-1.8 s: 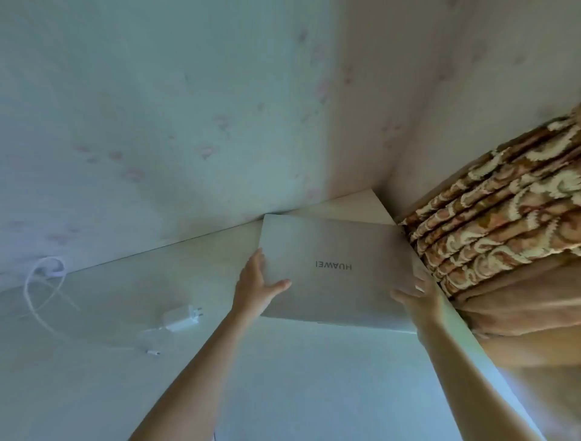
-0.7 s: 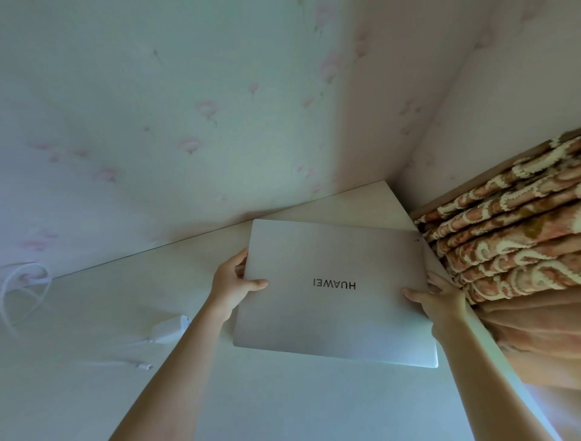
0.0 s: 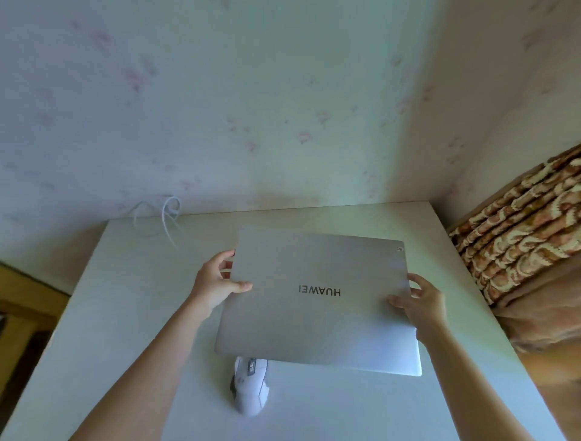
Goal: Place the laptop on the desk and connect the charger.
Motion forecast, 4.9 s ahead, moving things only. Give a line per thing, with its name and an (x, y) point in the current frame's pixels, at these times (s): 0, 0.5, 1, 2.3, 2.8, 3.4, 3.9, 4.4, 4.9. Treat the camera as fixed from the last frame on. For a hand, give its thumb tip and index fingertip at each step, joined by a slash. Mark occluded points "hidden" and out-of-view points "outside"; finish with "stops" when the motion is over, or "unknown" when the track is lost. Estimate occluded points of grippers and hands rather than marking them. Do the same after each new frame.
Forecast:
silver Huawei laptop: (320, 298) (204, 358) (109, 393) (130, 386) stops
white charger with cable: (169, 214) (169, 214) (169, 214) (169, 214) (169, 214) (262, 260) (262, 266) (257, 268) (225, 251)
left hand: (250, 291)/(236, 255) (108, 373)/(88, 329) (4, 403)/(2, 358) (66, 379)/(67, 362) (138, 349)/(139, 315) (240, 262)/(243, 237) (231, 272)/(244, 259) (202, 316)/(217, 308) (170, 287)/(174, 285)
right hand: (391, 303)/(398, 277) (283, 351)/(289, 318) (177, 385)/(200, 343) (167, 386)/(197, 352) (184, 347)/(213, 351) (227, 279)/(245, 264) (234, 263)/(246, 265) (233, 269)/(241, 272) (190, 258)/(208, 254)

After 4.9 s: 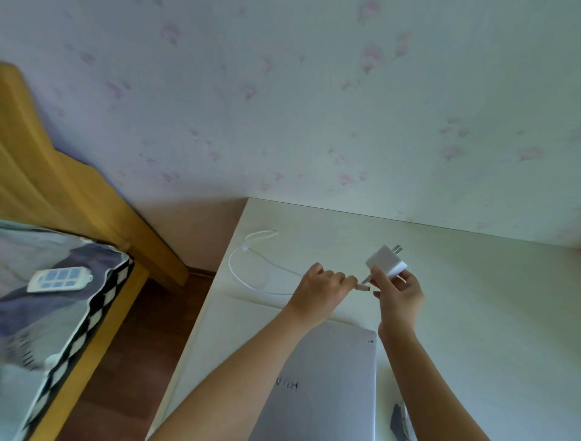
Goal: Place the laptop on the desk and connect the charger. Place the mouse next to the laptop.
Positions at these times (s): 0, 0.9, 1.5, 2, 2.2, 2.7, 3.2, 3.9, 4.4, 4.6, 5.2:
white charger with cable: (386, 263) outside (11, 281) (68, 285) (68, 286) (69, 286) (71, 284) (55, 286) outside outside (20, 301)
left hand: (333, 290)/(340, 290) outside outside (56, 305)/(57, 283) (59, 307)/(63, 284) (60, 310)/(64, 286) (59, 306)/(66, 289) (43, 293)/(35, 280) (61, 285)/(75, 274) (120, 304)/(127, 295) (183, 309)/(199, 306)
right hand: (374, 268)/(388, 267) outside outside/(14, 278) (53, 292)/(63, 279) (53, 294)/(58, 279) (62, 282)/(70, 283) (67, 286)/(71, 282) (36, 300)/(58, 279) (82, 302)/(102, 274) (137, 322)/(165, 296) (199, 329)/(223, 303)

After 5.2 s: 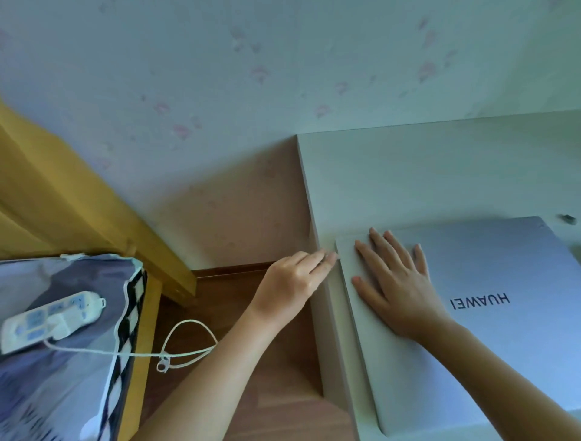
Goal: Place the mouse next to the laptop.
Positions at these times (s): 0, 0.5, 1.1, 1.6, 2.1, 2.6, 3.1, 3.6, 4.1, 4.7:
white charger with cable: (64, 324) (79, 315) (93, 315) (96, 324) (86, 320) (58, 323) (51, 335) (62, 327) (433, 334) (433, 334)
left hand: (313, 264)/(330, 255) (313, 268)/(330, 260) (322, 265)/(332, 261) (321, 256)/(338, 261) (326, 260)/(332, 242) (326, 262)/(332, 250) (322, 255)/(319, 243) (325, 251)/(312, 245) (363, 263)/(348, 236) (500, 270)/(478, 242)
right hand: (356, 277)/(359, 242) (346, 269)/(343, 235) (343, 271)/(344, 239) (339, 272)/(343, 238) (340, 273)/(343, 237) (337, 274)/(339, 234) (336, 282)/(342, 228) (337, 284)/(340, 232) (373, 270)/(373, 243) (521, 253)/(530, 238)

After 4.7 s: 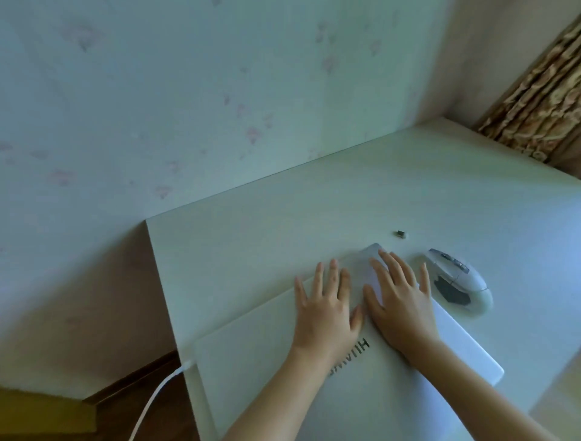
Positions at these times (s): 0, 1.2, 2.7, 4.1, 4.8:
silver Huawei laptop: (343, 364) (339, 372) (362, 363) (342, 367) (342, 367)
small USB receiver: (399, 235) (401, 252) (403, 251) hidden hidden
left hand: (359, 308)/(341, 282) (388, 254)/(380, 241) (377, 215)/(374, 241) (392, 269)/(378, 248) (447, 258)/(430, 243)
right hand: (369, 287)/(375, 266) (412, 253)/(400, 249) (403, 248)/(403, 252) (411, 285)/(398, 268) (466, 269)/(458, 249)

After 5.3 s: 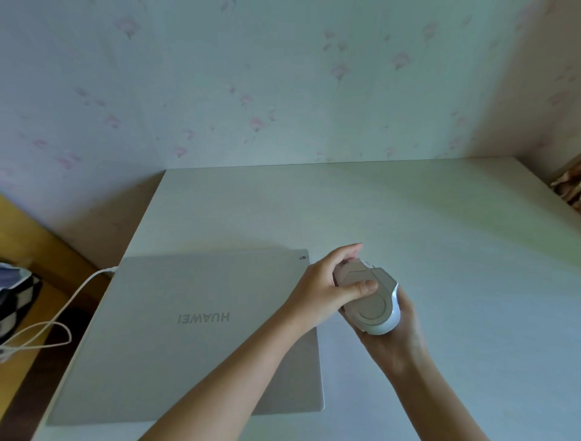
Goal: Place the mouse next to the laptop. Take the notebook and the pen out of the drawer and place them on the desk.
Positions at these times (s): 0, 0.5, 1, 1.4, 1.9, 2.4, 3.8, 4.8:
white wireless mouse: (369, 296) (366, 297) (351, 288) (344, 292) (346, 301) (346, 301) (346, 301) hidden
left hand: (373, 284)/(361, 245) (359, 275)/(356, 239) (321, 286)/(312, 262) (314, 287)/(307, 267) (289, 324)/(291, 316) outside/(287, 346) unknown
right hand: (376, 274)/(356, 263) (378, 278)/(357, 264) (335, 302)/(343, 277) (336, 302)/(342, 284) (339, 316)/(353, 300) outside/(402, 333) unknown

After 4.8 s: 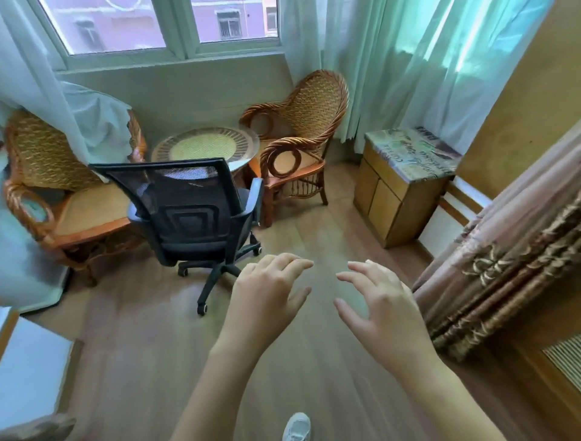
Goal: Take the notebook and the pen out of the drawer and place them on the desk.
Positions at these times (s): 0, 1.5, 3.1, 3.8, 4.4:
wooden cabinet drawer: (384, 169) (384, 169) (376, 172) (375, 168) (367, 178)
left hand: (306, 291)/(305, 267) (374, 123)/(377, 123) (365, 157)/(361, 166) (378, 158)/(382, 156) (371, 168)/(378, 157)
right hand: (339, 302)/(339, 279) (385, 126)/(388, 123) (383, 161)/(393, 155) (379, 163)/(389, 160) (376, 167)/(387, 164)

